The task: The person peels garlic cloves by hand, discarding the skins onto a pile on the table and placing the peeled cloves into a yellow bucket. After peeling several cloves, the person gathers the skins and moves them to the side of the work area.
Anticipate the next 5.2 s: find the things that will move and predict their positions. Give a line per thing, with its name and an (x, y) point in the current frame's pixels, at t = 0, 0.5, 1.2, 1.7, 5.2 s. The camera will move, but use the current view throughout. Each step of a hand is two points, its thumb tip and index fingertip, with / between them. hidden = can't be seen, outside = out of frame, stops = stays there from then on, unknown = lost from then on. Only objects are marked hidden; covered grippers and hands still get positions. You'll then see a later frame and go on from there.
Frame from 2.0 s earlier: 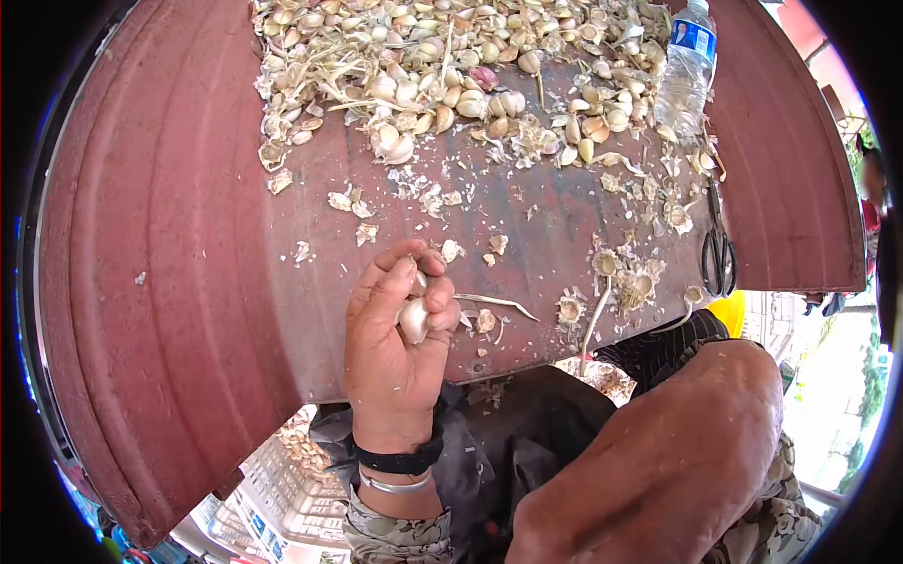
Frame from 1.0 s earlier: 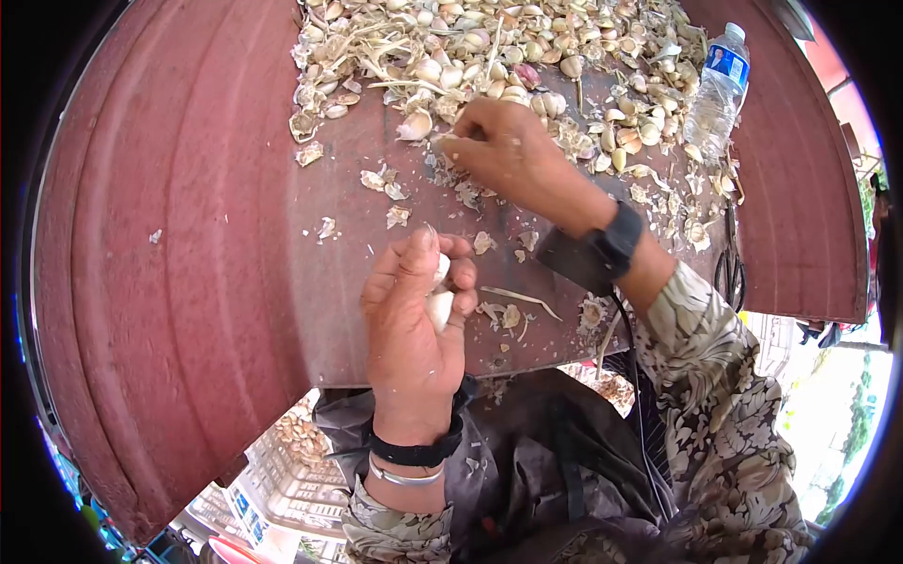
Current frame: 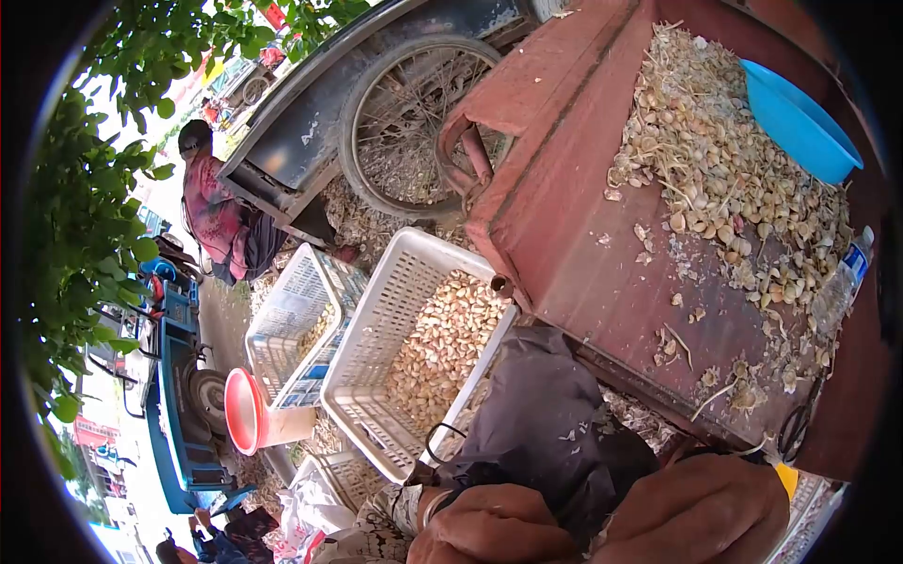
handful of white garlic cloves: hidden hidden (528, 415) (673, 307) hidden
pale garlic clove: (635, 411) outside (539, 378) (689, 289) hidden
left hand: outside (512, 557)/(498, 544) (529, 382)/(555, 367) (683, 279)/(691, 284) unknown
right hand: outside (501, 560)/(498, 537) (597, 394)/(582, 365) (747, 246)/(748, 237) unknown

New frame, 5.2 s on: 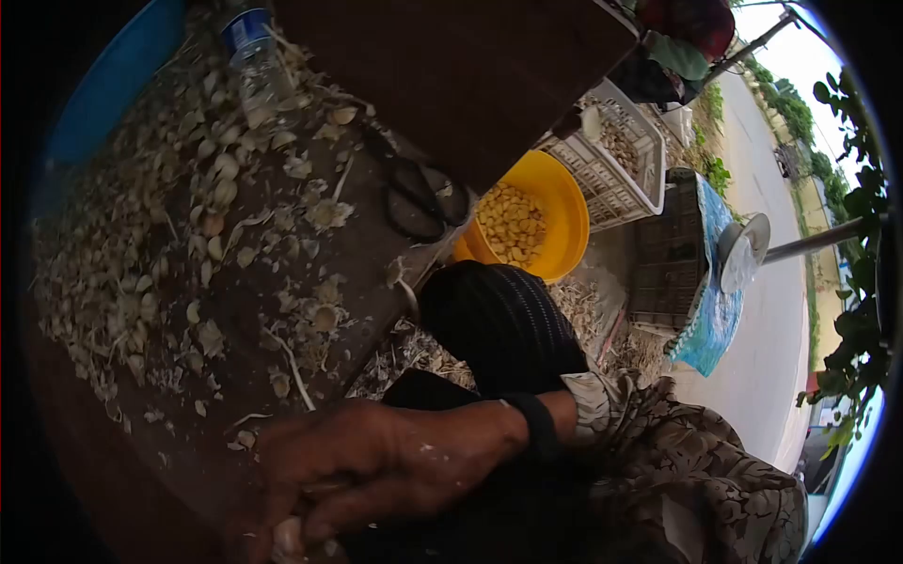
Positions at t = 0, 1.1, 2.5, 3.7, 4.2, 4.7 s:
cream garlic clove: hidden hidden hidden (190, 291) (171, 357) (188, 390)
orange-brown garlic clove: hidden (211, 225) (211, 225) (211, 225) (200, 241) (197, 278)

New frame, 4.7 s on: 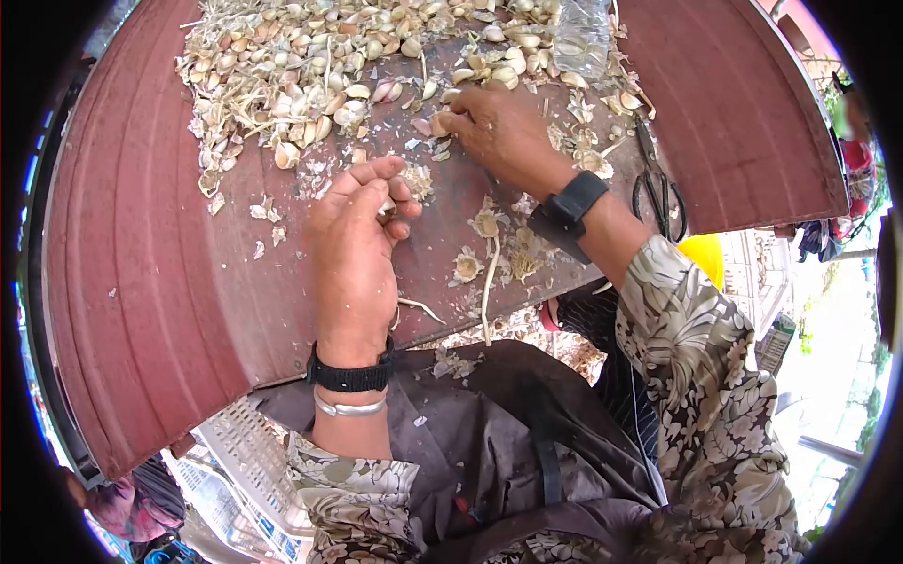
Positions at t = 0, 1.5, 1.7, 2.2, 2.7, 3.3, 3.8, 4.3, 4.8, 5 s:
orange-brown garlic clove: (440, 124) (204, 563) hidden hidden hidden hidden hidden hidden hidden hidden
white and tan garlic clove: hidden (267, 173) (267, 173) (267, 173) (370, 154) (458, 200) (508, 277) (448, 246) (414, 229) (413, 225)
slim beige garlic clove: hidden hidden hidden hidden (498, 221) (505, 206) (510, 194) (500, 198) (615, 440) (620, 436)
left hand: (379, 183)/(391, 163) outside/(204, 556) (222, 510)/(201, 505) (248, 289)/(247, 266) (367, 157)/(364, 142) (458, 200)/(456, 180) (475, 296)/(469, 268) outside (394, 236)/(394, 209) (392, 232)/(393, 208)
right hand: (453, 122)/(465, 114) outside (300, 260)/(293, 238) (381, 206)/(388, 206) (484, 181)/(462, 200) (482, 193)/(473, 205) (520, 180)/(514, 190) (520, 180)/(510, 186) (672, 388)/(616, 404) (683, 535)/(651, 520)

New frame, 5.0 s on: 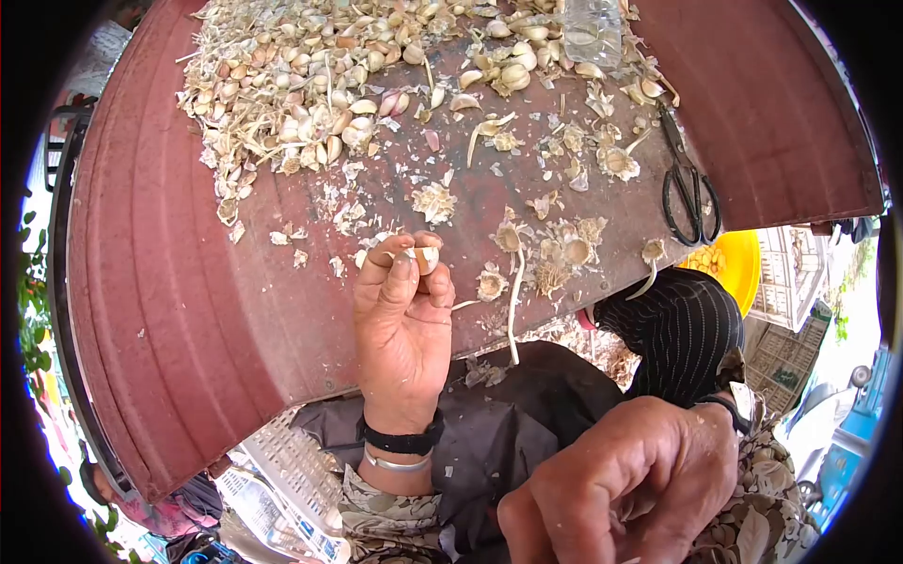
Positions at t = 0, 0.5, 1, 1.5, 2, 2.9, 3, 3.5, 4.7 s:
white and tan garlic clove: (422, 259) (444, 273) (417, 313) (406, 314) (407, 323) (410, 317) (411, 313) (407, 323) hidden
slim beige garlic clove: (602, 522) (615, 516) (424, 275) (410, 282) hidden hidden hidden hidden hidden
small bunch of garlic cloves: hidden hidden hidden (456, 130) (422, 279) (400, 266) (403, 262) (409, 274) hidden
left hand: (402, 266)/(403, 238) (410, 259)/(447, 244) (400, 256)/(422, 244) (392, 253)/(412, 237) (403, 256)/(417, 242) (360, 241)/(404, 227) (367, 244)/(401, 220) (381, 251)/(395, 236) outside
right hand: outside (612, 529)/(588, 497) (454, 113)/(460, 105) (465, 133)/(460, 140) (446, 100)/(459, 99) (470, 87)/(466, 81) (471, 82)/(467, 71) (478, 189)/(467, 192) (377, 277)/(360, 229)

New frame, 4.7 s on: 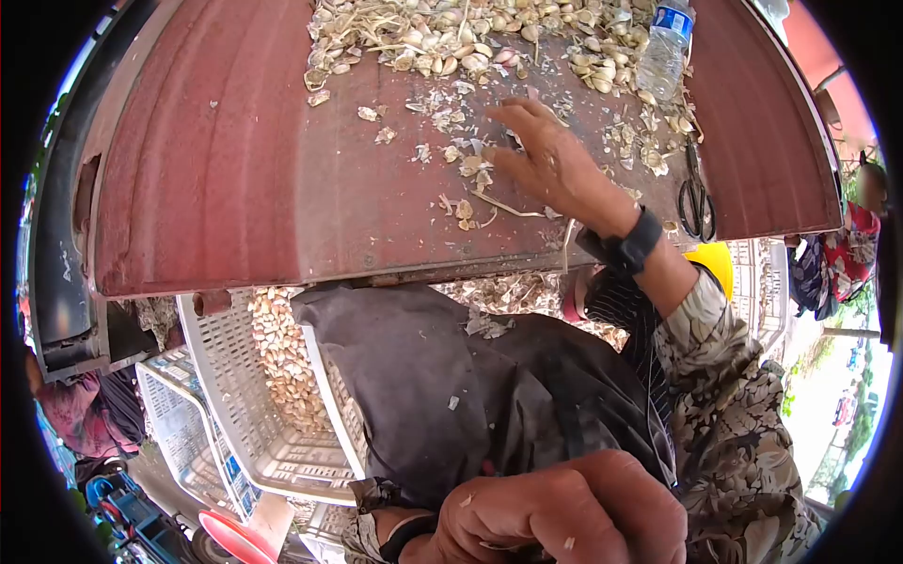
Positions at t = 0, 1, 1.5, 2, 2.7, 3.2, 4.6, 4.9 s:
heap of dry garlic skins and stalks: hidden (572, 224) (602, 307) hidden hidden hidden hidden hidden
garlic bulb piece: hidden hidden hidden hidden (559, 140) (599, 150) (371, 302) hidden
left hand: outside (446, 256)/(423, 209) (551, 230)/(545, 208) (510, 135)/(502, 123) (561, 158)/(555, 123) (598, 162)/(590, 130) (374, 329)/(360, 267) (352, 303)/(347, 267)
right hand: (494, 153)/(492, 115) (596, 178)/(601, 146) (621, 243)/(618, 200) (576, 112)/(561, 81) (598, 144)/(595, 127) (603, 161)/(604, 153) (759, 269)/(763, 247) (778, 282)/(776, 265)

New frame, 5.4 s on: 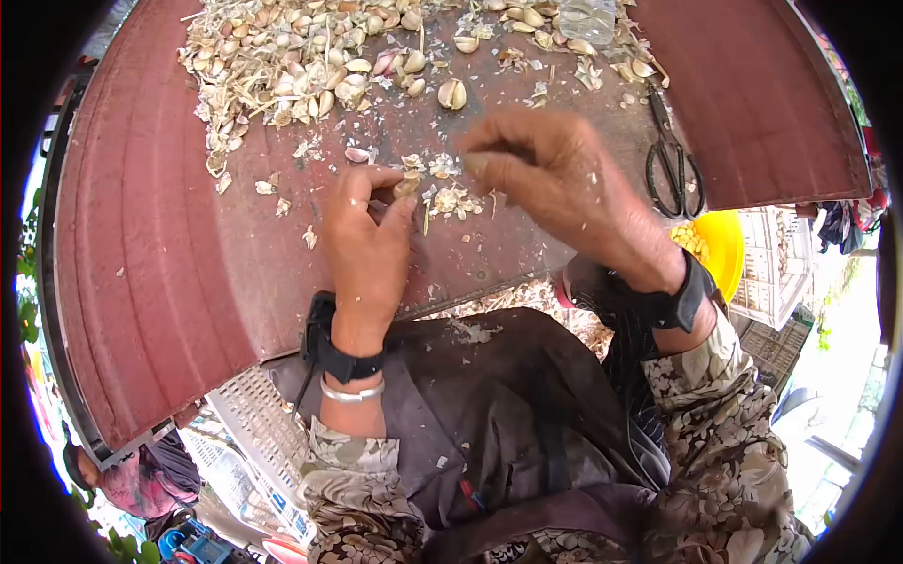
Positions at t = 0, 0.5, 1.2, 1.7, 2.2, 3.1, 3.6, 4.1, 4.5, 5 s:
yellowish garlic clove: (406, 186) (427, 198) (400, 189) (396, 277) (411, 558) hidden hidden hidden hidden hidden
round cluster of garlic cloves: (451, 94) (451, 94) (412, 143) (418, 227) (460, 533) (476, 318) (479, 269) (499, 10) hidden hidden
ivory garlic clove: (466, 44) (466, 44) (466, 44) (466, 44) (466, 44) (466, 44) (466, 44) (448, 62) (433, 79) (415, 101)
left hand: (405, 202)/(399, 181) (425, 211)/(421, 185) (381, 178)/(390, 156) outside outside/(380, 541) (271, 489)/(258, 461) (356, 167)/(369, 135) (385, 185)/(385, 162) (359, 181)/(359, 161) (347, 185)/(354, 165)
right hand: (482, 159)/(479, 150) (448, 198)/(441, 197) (416, 149)/(437, 133) unknown

